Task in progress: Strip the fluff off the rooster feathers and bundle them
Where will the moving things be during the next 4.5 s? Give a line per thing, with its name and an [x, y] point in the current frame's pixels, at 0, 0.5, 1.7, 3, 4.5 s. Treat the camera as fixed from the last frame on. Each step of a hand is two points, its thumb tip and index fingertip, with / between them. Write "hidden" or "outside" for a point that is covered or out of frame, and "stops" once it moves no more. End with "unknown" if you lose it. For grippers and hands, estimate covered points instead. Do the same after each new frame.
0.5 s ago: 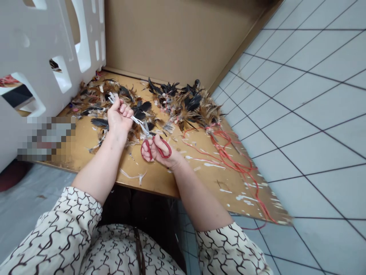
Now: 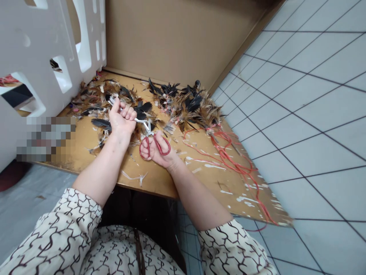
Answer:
bunch of white plastic string strips: [133, 118] [138, 121] [156, 125] [158, 134] [158, 135]
red-handled scissors: [152, 141] [153, 140] [188, 140] [199, 146] [199, 146]
left hand: [114, 95]/[121, 107] [118, 102]/[123, 110] [156, 122]/[158, 123] [156, 127]/[160, 125] [162, 130]/[160, 129]
right hand: [156, 125]/[146, 146] [158, 124]/[147, 146] [183, 139]/[188, 143] [166, 127]/[168, 130] [158, 136]/[160, 136]

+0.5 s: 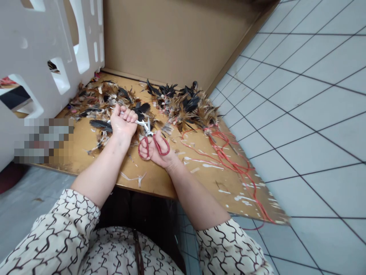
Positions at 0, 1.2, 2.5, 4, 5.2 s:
bunch of white plastic string strips: [136, 121] [154, 125] [156, 134] stops
red-handled scissors: [152, 141] [186, 141] [201, 148] stops
left hand: [116, 103]/[121, 111] [154, 123]/[156, 123] [155, 127]/[158, 126] [160, 130]/[158, 129] [162, 131]/[158, 129]
right hand: [156, 125]/[146, 146] [182, 139]/[187, 143] [164, 128]/[166, 130] [156, 137]/[159, 136] [154, 137]/[159, 138]

